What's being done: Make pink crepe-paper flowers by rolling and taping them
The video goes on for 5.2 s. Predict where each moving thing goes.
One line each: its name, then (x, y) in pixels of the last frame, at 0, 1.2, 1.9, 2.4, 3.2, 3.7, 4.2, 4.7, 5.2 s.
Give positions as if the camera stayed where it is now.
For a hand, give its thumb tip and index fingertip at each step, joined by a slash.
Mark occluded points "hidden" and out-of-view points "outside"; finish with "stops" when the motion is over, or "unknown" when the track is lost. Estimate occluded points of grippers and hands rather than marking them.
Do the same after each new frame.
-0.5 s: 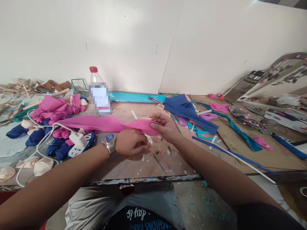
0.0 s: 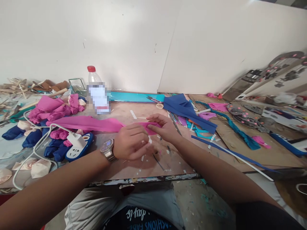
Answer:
left hand: (149, 143)/(148, 143) (142, 127)/(137, 133) (141, 127)/(138, 131) (142, 129)/(141, 132) stops
right hand: (148, 127)/(147, 120) (145, 130)/(144, 124) (147, 129)/(144, 127) (146, 130)/(143, 130) (146, 129)/(143, 130) (146, 129)/(143, 129) (146, 128)/(145, 128) (146, 128)/(145, 130) (146, 130)/(146, 132)

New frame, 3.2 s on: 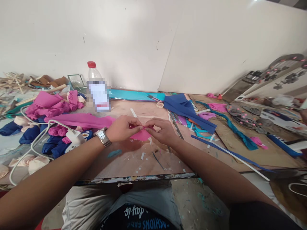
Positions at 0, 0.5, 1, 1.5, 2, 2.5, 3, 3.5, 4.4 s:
left hand: (143, 128)/(142, 131) (144, 127)/(142, 131) (144, 126)/(143, 129) (144, 126)/(142, 128) (144, 128)/(143, 129) (143, 128)/(142, 130) (144, 129)/(142, 131) (144, 129)/(143, 132) (145, 129)/(136, 135)

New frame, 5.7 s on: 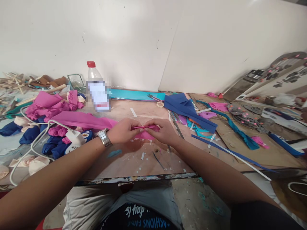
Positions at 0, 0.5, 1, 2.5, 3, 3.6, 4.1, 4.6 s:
left hand: (145, 130)/(138, 136) (146, 131)/(142, 135) (146, 129)/(141, 134) (145, 127)/(143, 131) (144, 128)/(142, 132) (144, 127)/(143, 128) stops

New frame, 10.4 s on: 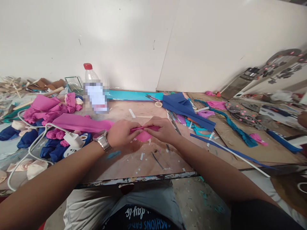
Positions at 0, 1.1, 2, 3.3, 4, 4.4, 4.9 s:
left hand: (142, 130)/(141, 132) (133, 120)/(133, 123) (139, 134)/(138, 137) (142, 130)/(138, 134) (142, 128)/(140, 131) stops

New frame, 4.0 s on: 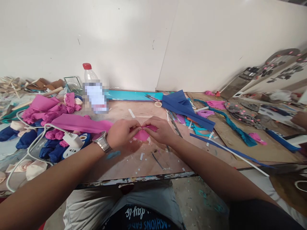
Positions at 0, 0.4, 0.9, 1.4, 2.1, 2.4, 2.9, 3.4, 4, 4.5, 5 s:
left hand: (142, 128)/(140, 131) (140, 129)/(140, 130) (142, 128)/(140, 129) (142, 129)/(140, 131) (143, 131)/(141, 132) (141, 130)/(139, 132) (140, 133)/(139, 136) (137, 131)/(135, 137) (131, 128)/(135, 131) (130, 127)/(133, 130) (134, 128)/(136, 130)
right hand: (144, 128)/(142, 127) (143, 129)/(142, 128) (145, 128)/(144, 128) (144, 128)/(144, 131) (145, 130)/(145, 133) (145, 130)/(144, 132) (144, 132)/(144, 133) (143, 132)/(142, 131) (144, 129)/(144, 129) (144, 128)/(143, 128) (145, 128)/(142, 128)

